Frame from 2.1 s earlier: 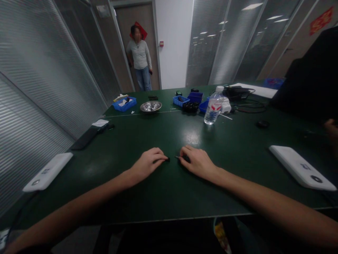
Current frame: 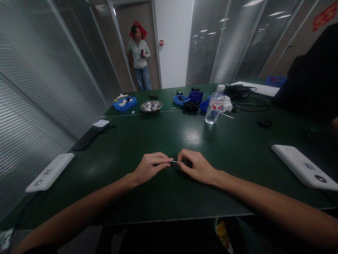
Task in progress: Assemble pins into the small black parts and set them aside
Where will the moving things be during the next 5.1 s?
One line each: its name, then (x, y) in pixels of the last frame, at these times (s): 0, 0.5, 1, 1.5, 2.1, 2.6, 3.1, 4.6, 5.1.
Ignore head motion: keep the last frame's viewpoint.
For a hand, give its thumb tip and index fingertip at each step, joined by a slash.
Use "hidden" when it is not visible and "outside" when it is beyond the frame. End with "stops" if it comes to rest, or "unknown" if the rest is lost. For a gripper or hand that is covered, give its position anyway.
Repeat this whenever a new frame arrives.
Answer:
small black plastic part: (171, 164) (173, 165) (172, 163) (172, 162) (172, 165) (172, 165) (172, 165) (95, 143) hidden
left hand: (169, 166)/(175, 160) (170, 168)/(177, 162) (172, 167)/(176, 160) (173, 166)/(177, 159) (165, 159)/(171, 154) (163, 160)/(170, 154) (163, 159)/(170, 154) (93, 145)/(97, 141) (93, 144)/(95, 141)
right hand: (180, 164)/(180, 163) (178, 167)/(177, 166) (177, 164)/(177, 163) (179, 163)/(178, 161) (184, 160)/(185, 160) stops

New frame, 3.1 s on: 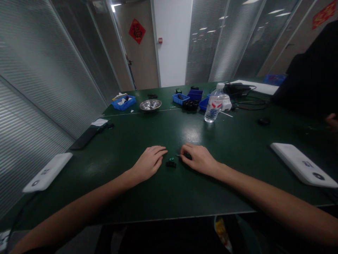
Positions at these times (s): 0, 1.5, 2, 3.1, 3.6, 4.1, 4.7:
small black plastic part: (171, 163) (93, 142) hidden hidden hidden hidden hidden
left hand: (162, 158)/(169, 152) (91, 144)/(95, 141) (91, 144)/(93, 140) stops

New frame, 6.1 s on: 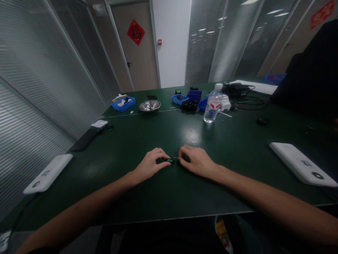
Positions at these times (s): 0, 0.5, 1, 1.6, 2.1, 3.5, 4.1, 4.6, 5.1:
small black plastic part: (171, 162) (169, 161) (158, 145) (169, 162) (167, 161) (171, 163) (170, 162) (168, 160) (171, 164)
left hand: (170, 164)/(172, 161) (169, 163)/(171, 160) (157, 145)/(161, 144) (167, 164)/(170, 160) (168, 164)/(171, 162) (170, 166)/(175, 162) (169, 164)/(174, 159) (167, 162)/(171, 158) (170, 166)/(174, 162)
right hand: (181, 159)/(181, 158) (180, 159)/(180, 158) (180, 159)/(180, 158) (180, 159)/(180, 158) (180, 161)/(180, 160) (176, 164)/(176, 163) stops

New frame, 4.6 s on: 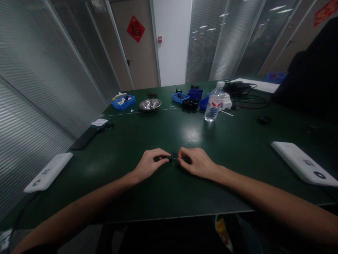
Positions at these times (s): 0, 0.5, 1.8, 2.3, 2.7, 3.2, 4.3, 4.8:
small black plastic part: (169, 159) (172, 162) (170, 160) (170, 160) (170, 160) (171, 162) (89, 143) hidden
left hand: (168, 161)/(172, 157) (171, 165)/(176, 160) (165, 155)/(170, 152) (168, 157)/(170, 157) (162, 154)/(168, 153) (171, 164)/(177, 160) (91, 144)/(93, 141) (93, 143)/(91, 140)

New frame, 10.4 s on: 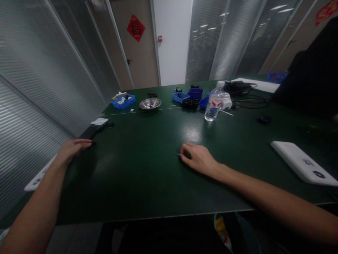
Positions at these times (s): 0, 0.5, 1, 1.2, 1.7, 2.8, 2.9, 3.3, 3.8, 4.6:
small black plastic part: (93, 143) (92, 142) (93, 142) (93, 142) (94, 142) (164, 156) (171, 158) (170, 158) (170, 160) (167, 158)
left hand: (90, 144)/(90, 142) (90, 143)/(91, 142) (92, 143)/(91, 143) (92, 143)/(91, 143) (92, 144)/(92, 142) (159, 158)/(166, 151) (166, 161)/(175, 153) (164, 156)/(171, 153) (168, 163)/(173, 162) (163, 160)/(164, 159)

